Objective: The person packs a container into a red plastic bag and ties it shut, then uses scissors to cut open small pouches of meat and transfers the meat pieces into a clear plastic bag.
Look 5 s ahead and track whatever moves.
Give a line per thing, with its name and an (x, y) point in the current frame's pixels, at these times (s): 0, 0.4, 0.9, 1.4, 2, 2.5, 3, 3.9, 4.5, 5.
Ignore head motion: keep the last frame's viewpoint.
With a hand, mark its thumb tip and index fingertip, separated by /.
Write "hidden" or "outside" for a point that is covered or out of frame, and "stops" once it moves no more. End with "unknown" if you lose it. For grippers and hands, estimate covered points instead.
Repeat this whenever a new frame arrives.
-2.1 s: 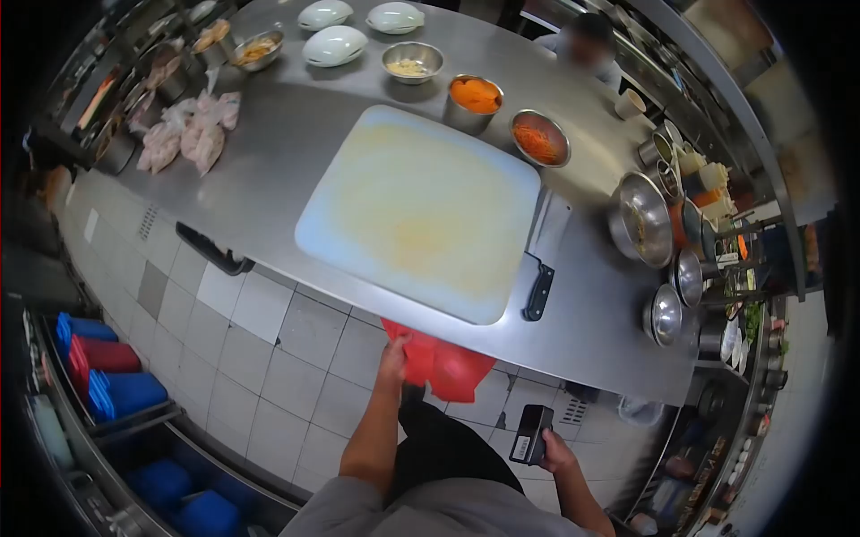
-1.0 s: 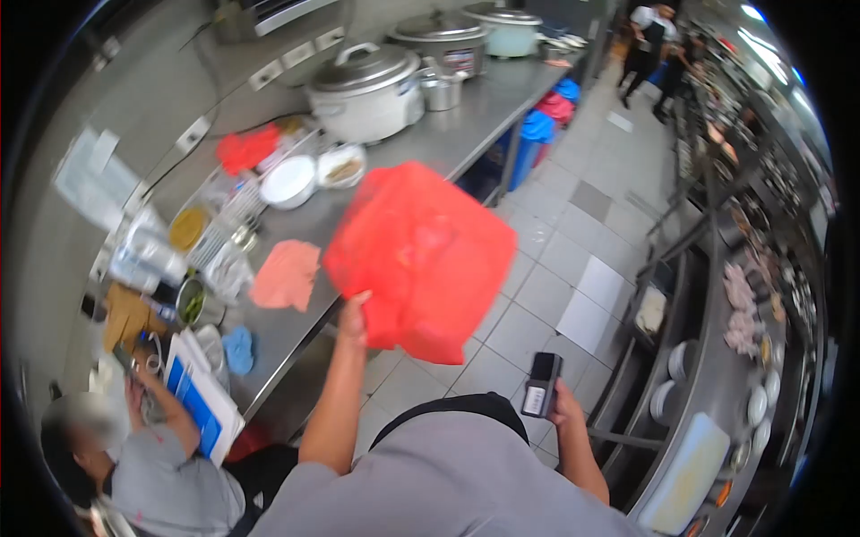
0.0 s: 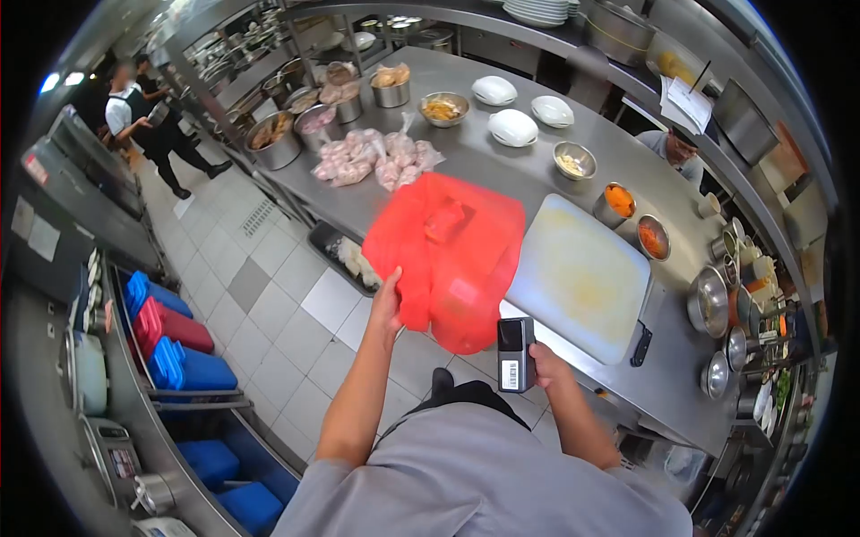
red plastic bag: (445, 258) (451, 238) (437, 222) (435, 234) (426, 227) (425, 232) (440, 239) stops
black handheld device with barcode label: (516, 354) (489, 333) (477, 328) (383, 309) (456, 303) (429, 318) (390, 310) (411, 309) (408, 316) (404, 316)
left hand: (399, 265)/(410, 260) (383, 221)/(389, 230) (391, 265)/(394, 263) (392, 238)/(391, 246) (385, 238)/(389, 227) (405, 242)/(422, 228) (385, 241)/(393, 233) (388, 218)/(403, 224) stops
right hand: (528, 345)/(506, 342) (500, 318)/(486, 313) (494, 312)/(473, 309) (393, 296)/(390, 293) (478, 301)/(460, 286) (454, 306)/(417, 258) (416, 291)/(390, 284) (442, 294)/(417, 281) (445, 301)/(409, 280) (440, 301)/(404, 282)

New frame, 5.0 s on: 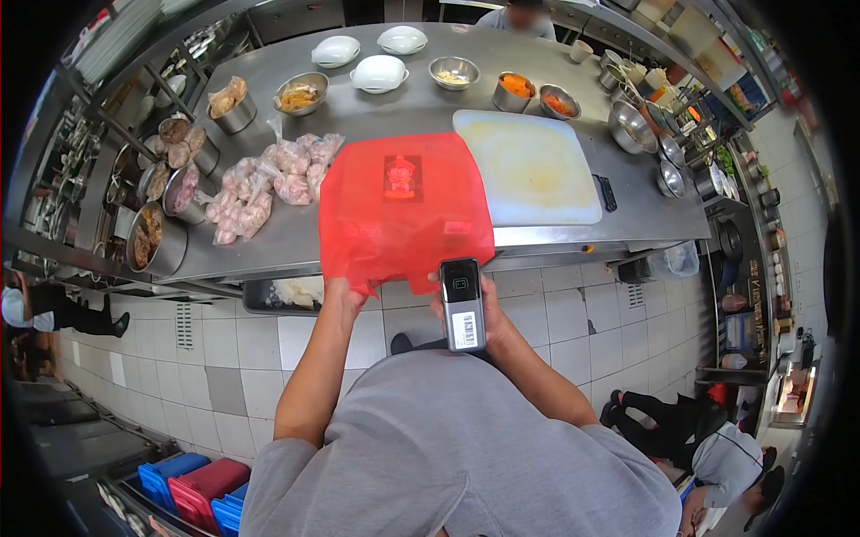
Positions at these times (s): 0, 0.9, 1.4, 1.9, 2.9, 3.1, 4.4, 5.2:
red plastic bag: (404, 211) (404, 213) (401, 213) (412, 210) (387, 204) (383, 200) (392, 186) (394, 177)
black handheld device with barcode label: (462, 305) (459, 314) (505, 356) (519, 297) (410, 243) (424, 220) (389, 205) (386, 197)
left hand: (350, 228)/(363, 223) (348, 228)/(362, 222) (342, 229)/(356, 220) (374, 224)/(389, 216) (358, 176)/(362, 164) (360, 186)/(362, 170) (329, 152)/(345, 159) (339, 134)/(356, 150)
right hand: (489, 266)/(430, 275) (476, 277)/(433, 284) (497, 369)/(476, 333) (539, 271)/(503, 266) (421, 208)/(403, 225) (437, 182)/(423, 193) (368, 195)/(370, 169) (396, 224)/(392, 209)

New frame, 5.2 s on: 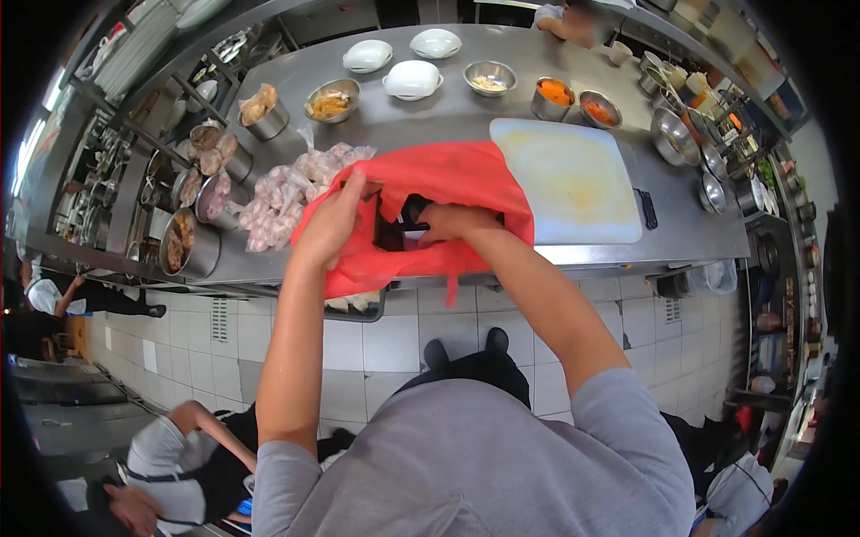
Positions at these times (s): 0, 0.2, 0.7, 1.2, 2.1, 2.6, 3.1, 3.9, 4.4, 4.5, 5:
red plastic bag: (419, 204) (415, 207) (430, 212) (447, 214) (446, 213) (446, 210) (454, 205) (448, 198) (450, 199) (446, 197) (434, 211)
left hand: (357, 162)/(379, 173) (352, 183)/(368, 192) (411, 220)/(414, 208) unknown
right hand: (426, 244)/(424, 227) (422, 232)/(415, 205) (454, 199)/(457, 179) (493, 202)/(493, 187) (486, 222)/(488, 228) (496, 199)/(496, 210) (467, 202)/(466, 203) (466, 194)/(467, 193) (493, 194)/(491, 195) (492, 195)/(489, 194) (466, 196)/(460, 188)

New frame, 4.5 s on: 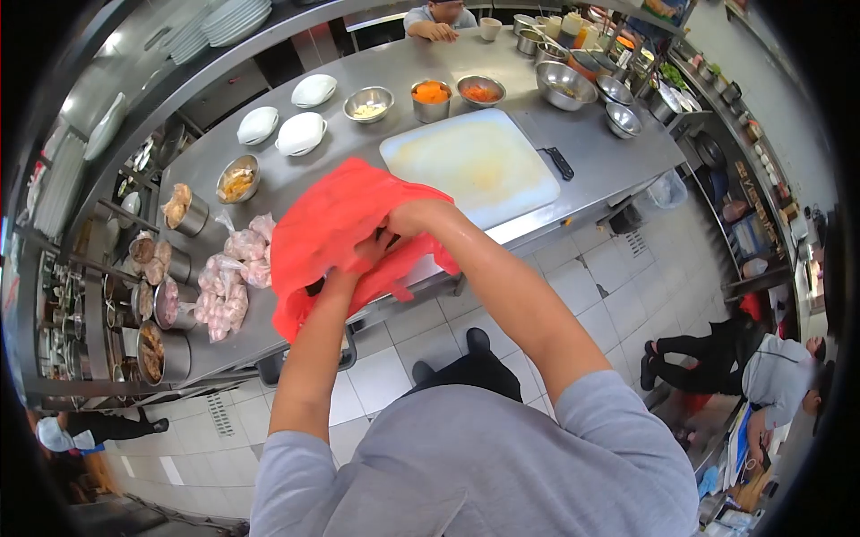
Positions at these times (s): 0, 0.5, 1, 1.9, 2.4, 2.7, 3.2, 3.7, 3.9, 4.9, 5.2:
red plastic bag: (347, 235) (339, 251) (337, 259) (343, 246) (348, 245) (349, 247) (345, 253) (346, 249) stops
brown cardboard box: hidden hidden hidden (354, 249) (364, 257) (371, 266) (371, 271) stops
left hand: (388, 227)/(377, 207) (334, 267)/(322, 254) (328, 293)/(324, 282) (315, 282)/(305, 266) (331, 284)/(319, 272) (337, 289)/(324, 276) (337, 310)/(324, 295) (320, 311)/(314, 301) (320, 312)/(315, 305) (322, 307)/(316, 300) (327, 306)/(315, 303)
right hand: (384, 217)/(384, 217) (352, 230)/(347, 224) (401, 274)/(386, 255) (394, 211)/(397, 199) (388, 214)/(394, 215) (396, 223)/(401, 217) (404, 256)/(403, 238) (413, 240)/(410, 230) (410, 236)/(406, 223) (414, 235)/(410, 227) (403, 246)/(403, 232)

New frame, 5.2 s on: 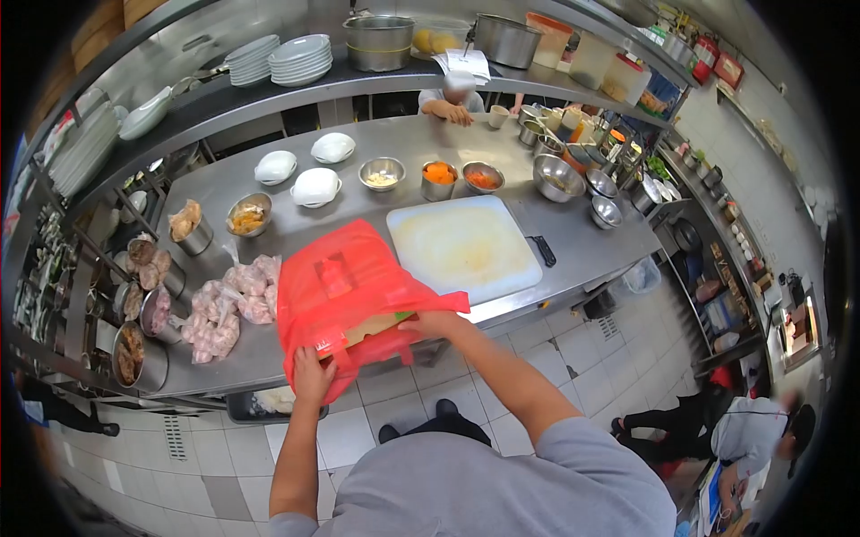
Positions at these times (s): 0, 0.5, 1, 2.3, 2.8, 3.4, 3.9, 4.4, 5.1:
red plastic bag: (352, 298) (348, 293) (349, 297) (348, 312) (345, 321) (342, 306) (355, 304) (349, 300) (347, 301)
left hand: (324, 352)/(313, 347) (322, 348)/(307, 342) (316, 344)/(307, 339) (319, 391)/(302, 381) (294, 415)/(289, 407) (365, 354)/(359, 325) (356, 353)/(349, 336) (340, 348)/(324, 338) (351, 369)/(340, 361)
right hand: (404, 309)/(404, 297) (403, 307)/(408, 296) (403, 309)/(407, 296) (421, 348)/(427, 338) (452, 351)/(456, 334) (374, 397)/(367, 392) (363, 338)/(362, 328) (356, 342)/(360, 337) (357, 360)/(362, 357)

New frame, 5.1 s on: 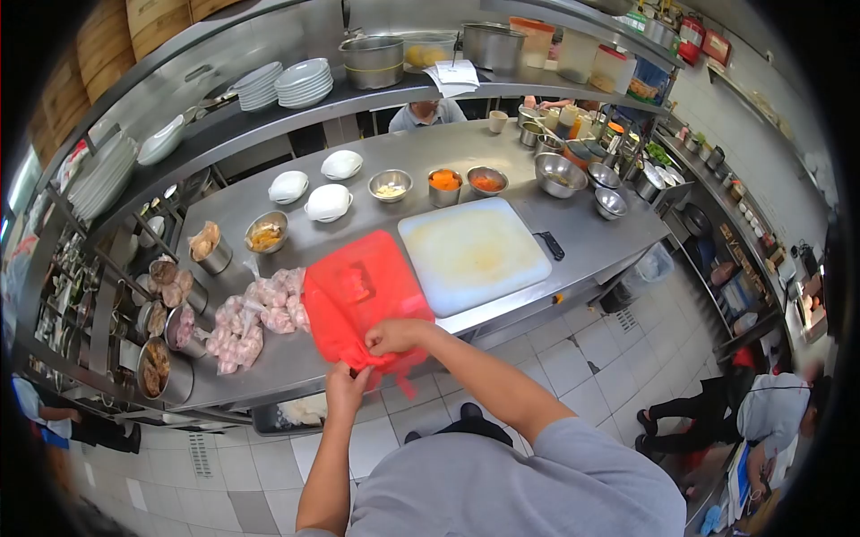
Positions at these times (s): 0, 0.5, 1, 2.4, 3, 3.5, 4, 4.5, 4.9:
red plastic bag: (364, 301) (359, 307) (358, 300) (356, 301) (356, 302) (356, 307) (368, 305) (424, 380) (539, 418)
left hand: (371, 364)/(360, 357) (352, 372)/(348, 376) (345, 370)/(346, 378) (374, 348)/(356, 316) (367, 347)/(364, 342) (338, 352)/(327, 354) (321, 323)/(325, 322) (377, 406)/(383, 401) (511, 419)/(506, 419)
right hand: (376, 355)/(381, 353) (394, 331)/(396, 322) (419, 300)/(428, 298) (378, 330)/(381, 323) (377, 347)/(377, 342) (403, 322)/(411, 324) (408, 311)/(413, 300) (481, 388)/(483, 372) (577, 424)/(568, 427)

